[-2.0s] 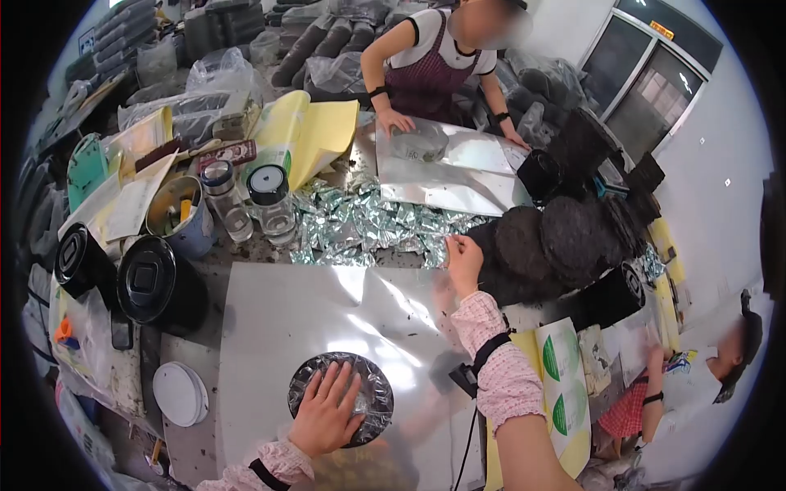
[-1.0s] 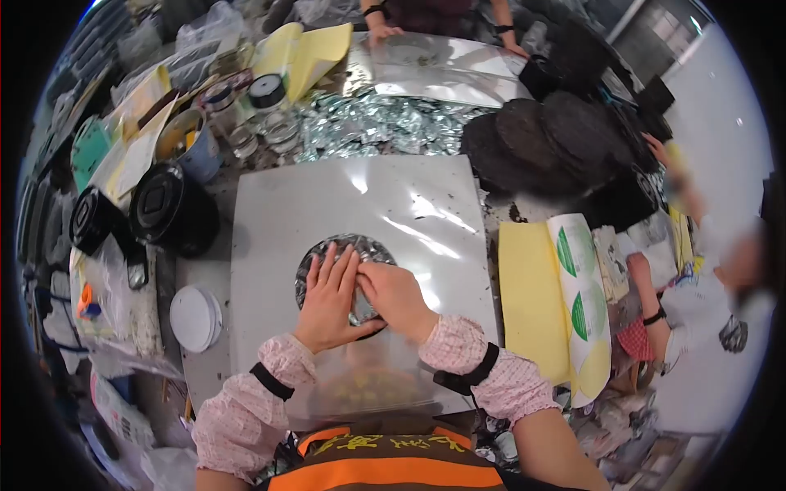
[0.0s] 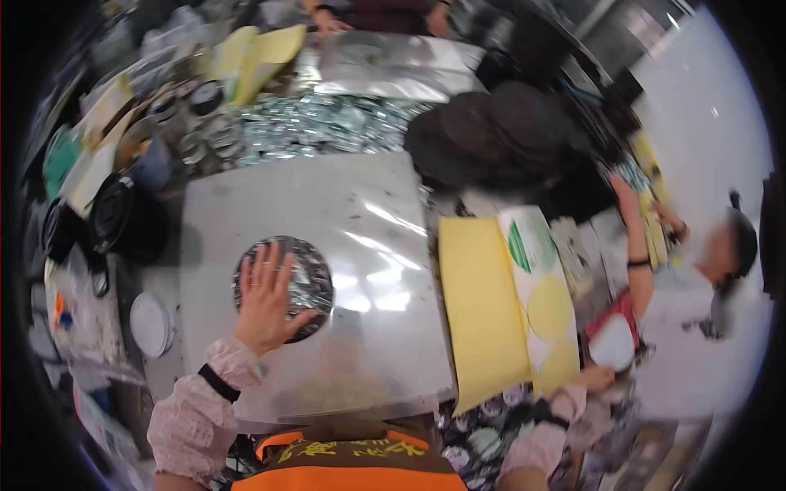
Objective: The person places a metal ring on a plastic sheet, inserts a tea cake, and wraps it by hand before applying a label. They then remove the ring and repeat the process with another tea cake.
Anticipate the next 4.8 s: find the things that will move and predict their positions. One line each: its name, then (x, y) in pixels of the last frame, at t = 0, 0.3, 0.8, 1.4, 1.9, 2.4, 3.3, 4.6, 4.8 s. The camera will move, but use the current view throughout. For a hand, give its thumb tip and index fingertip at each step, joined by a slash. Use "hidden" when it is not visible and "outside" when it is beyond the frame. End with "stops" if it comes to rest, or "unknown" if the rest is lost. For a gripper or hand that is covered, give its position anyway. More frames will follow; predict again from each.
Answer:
metal ring: (284, 290) (284, 290) (284, 290) (284, 290) (315, 325) (359, 345) stops
round green label: (610, 342) (352, 288) (264, 283) (282, 292) (292, 292) hidden hidden hidden hidden
stack of dark tea cakes: (491, 137) (491, 137) (491, 137) (491, 137) (491, 137) (491, 137) (512, 141) (496, 131) (496, 131)
left hand: (311, 309)/(286, 256) (308, 305)/(288, 261) (265, 283)/(258, 244) (318, 316)/(304, 268) (245, 284)/(234, 263) (200, 239)/(199, 232) (442, 141)/(438, 110) (296, 259)/(297, 244) (200, 377)/(194, 364)
right hand: (604, 365)/(608, 368) (350, 316)/(351, 279) (265, 294)/(268, 245) (282, 243)/(288, 236) (354, 299)/(348, 280) (500, 180)/(491, 184) (521, 156)/(501, 146) (444, 202)/(467, 179) (397, 333)/(399, 283)

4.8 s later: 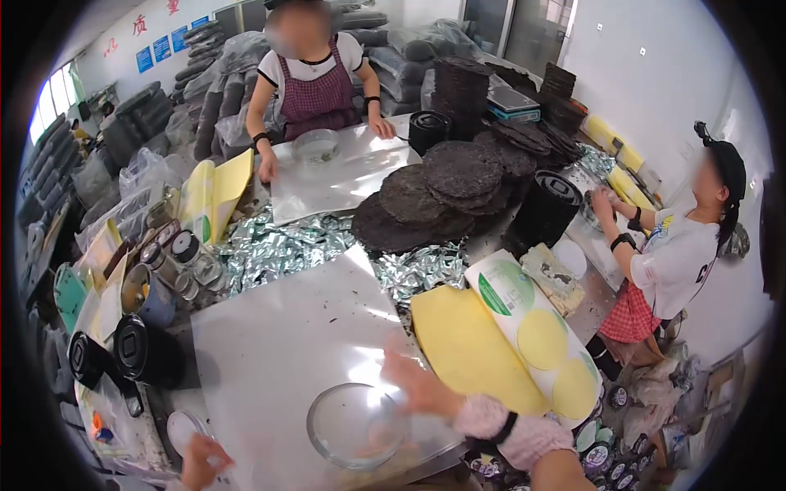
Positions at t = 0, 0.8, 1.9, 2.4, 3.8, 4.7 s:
metal ring: (357, 426) outside (286, 392) stops
dark round tea cake: hidden hidden (471, 176) (368, 260) (278, 388) (280, 386)
dark round tea cake: hidden hidden hidden hidden (347, 271) (372, 258)
round black plastic tray: (131, 346) (131, 346) (131, 346) (131, 346) (125, 341) (281, 387)
left hand: (235, 470)/(227, 461) (252, 479)/(252, 475) (192, 446)/(183, 433) (185, 432)/(183, 429) (138, 367)/(134, 364) (309, 409)/(306, 372)
right hand: (391, 408)/(378, 367) outside/(330, 488) (486, 185)/(491, 198) (399, 256)/(412, 236) (316, 377)/(314, 354) (399, 255)/(408, 244)

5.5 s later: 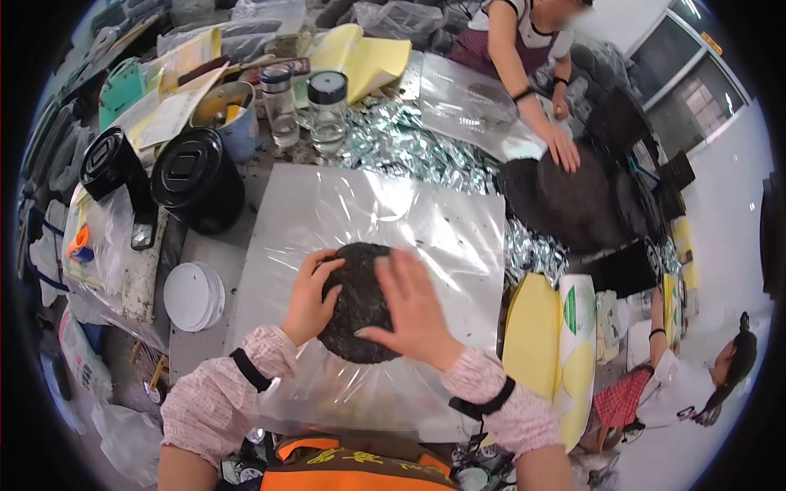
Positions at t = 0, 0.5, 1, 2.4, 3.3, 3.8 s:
left hand: (336, 287)/(342, 261) (352, 335)/(397, 282) (354, 398)/(365, 378) (371, 338)/(363, 309) (360, 309)/(353, 296) (374, 327)/(371, 276)
right hand: (360, 320)/(383, 260) (344, 340)/(345, 297) (341, 336)/(347, 276) (392, 311)/(437, 264) (377, 280)/(380, 276) (381, 320)/(377, 307)

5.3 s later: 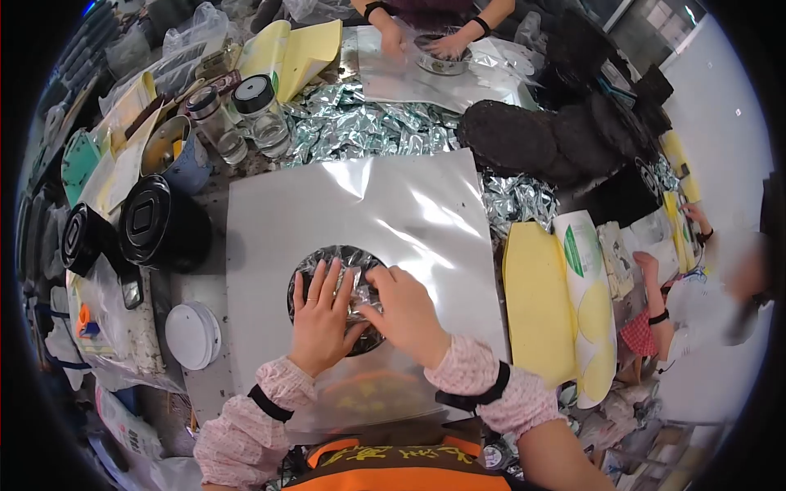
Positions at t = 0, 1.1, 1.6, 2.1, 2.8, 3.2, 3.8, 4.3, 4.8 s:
metal ring: (340, 302) (340, 302) (340, 302) (340, 302) (364, 341) (381, 328) (331, 416) (333, 348) (354, 296)
round green label: (580, 249) (493, 226) (340, 303) (340, 305) (343, 303) (251, 480) hidden hidden hidden
clear plastic sheet: (340, 301) (340, 301) (340, 301) (340, 301) (343, 297) (254, 477) hidden hidden hidden
dark round tea cake: (340, 301) (340, 301) (340, 301) (340, 301) (343, 297) (254, 477) hidden hidden hidden
yellow label backing sheet: (589, 307) (589, 307) (589, 307) (589, 307) (589, 307) (589, 307) (589, 307) (589, 307) (583, 277)
clear plastic sheet: (362, 282) (362, 282) (362, 282) (362, 282) (362, 282) (362, 282) (355, 288) (353, 306) (360, 288)
left hand: (365, 325)/(348, 274) (369, 323)/(350, 276) (363, 325)/(354, 281) (321, 289)/(315, 260) (298, 314)/(286, 293) (219, 444)/(224, 430) (269, 419)/(270, 412) (267, 413)/(264, 409) (199, 349)/(195, 345)
right hand: (358, 305)/(365, 296) (471, 296)/(495, 253) (342, 300)/(343, 250) (321, 313)/(315, 278) (410, 310)/(406, 295) (425, 327)/(428, 303) (388, 446)/(390, 427) (369, 386)/(379, 369) (559, 264)/(559, 256)

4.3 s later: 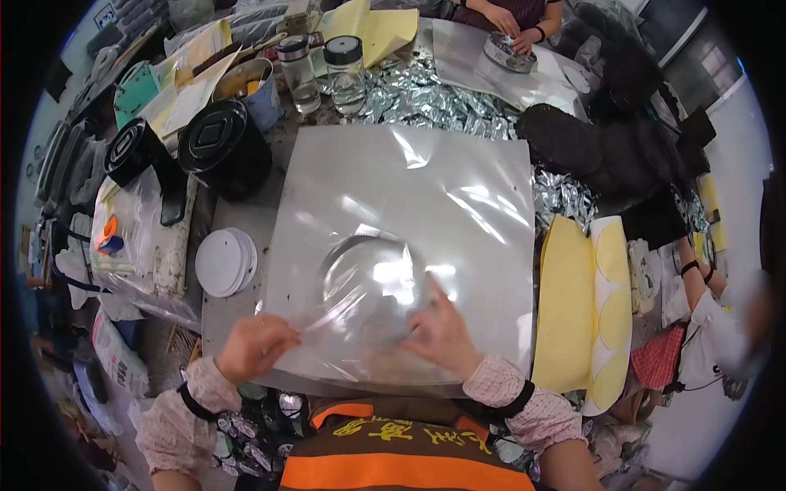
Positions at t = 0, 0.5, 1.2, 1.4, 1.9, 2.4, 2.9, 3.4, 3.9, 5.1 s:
metal ring: (376, 290) (405, 254) stops
yellow label backing sheet: (610, 313) (611, 280) (616, 295) stops
clear plastic sheet: (395, 264) (404, 250) stops
white paper disc: (224, 261) (220, 258) (315, 214) (408, 236) hidden hidden hidden hidden hidden hidden
dark round tea cake: (555, 136) (555, 136) (566, 142) (494, 162) (405, 240) (404, 242) (404, 242) (401, 242) hidden hidden
dark round tea cake: hidden hidden hidden (568, 136) (568, 136) (568, 136) (529, 142) (455, 151) (415, 234) (403, 253)
round black plastic tray: (212, 134) (212, 134) (212, 134) (212, 134) (215, 131) (212, 132) (406, 236) (407, 247) hidden hidden
left hand: (292, 342)/(289, 338) (231, 274)/(227, 270) (323, 257)/(330, 245) (401, 276)/(409, 265) (219, 146)/(215, 143) (223, 154)/(221, 148) (399, 294)/(401, 278) (429, 276)/(441, 242) (361, 197)/(367, 180) (419, 298)/(425, 235)
right hand: (402, 337)/(415, 320) (593, 257)/(594, 251) (585, 181)/(584, 179) (539, 202)/(538, 194) (463, 262)/(475, 230) (580, 165)/(579, 177) (559, 185)/(557, 176) (501, 180)/(483, 167) (471, 229)/(465, 223) (382, 287)/(377, 241)

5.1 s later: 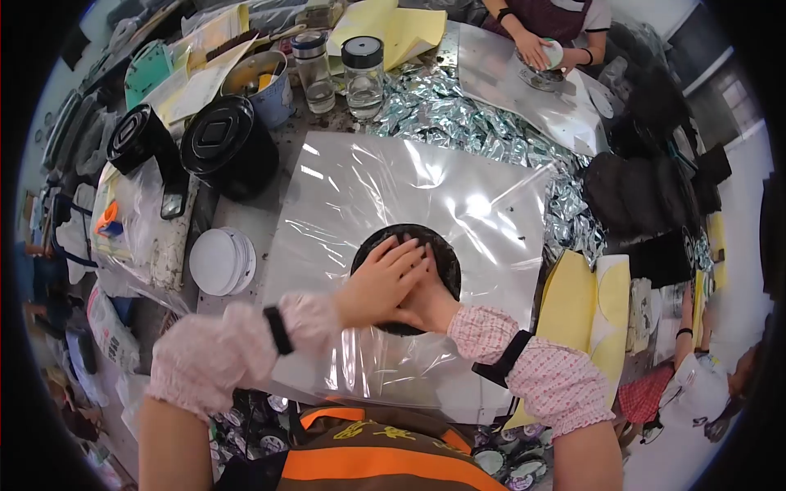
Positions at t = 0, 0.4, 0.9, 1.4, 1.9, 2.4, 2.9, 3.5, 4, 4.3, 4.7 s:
clear plastic sheet: (408, 264) (408, 264) (404, 264) (409, 268) (399, 267) (407, 278) stops
silver foil sachet: hidden hidden hidden hidden hidden hidden hidden (614, 241) (587, 229) (420, 273) (432, 277)
left hand: (416, 327)/(430, 264) (325, 393)/(329, 388) (393, 330)/(393, 276) (401, 304)/(396, 289) (395, 289)/(380, 243) (410, 292)/(412, 268) (432, 313)/(427, 261) (431, 316)/(426, 261) (422, 301)/(430, 258) (422, 307)/(407, 239) (428, 305)/(427, 251)

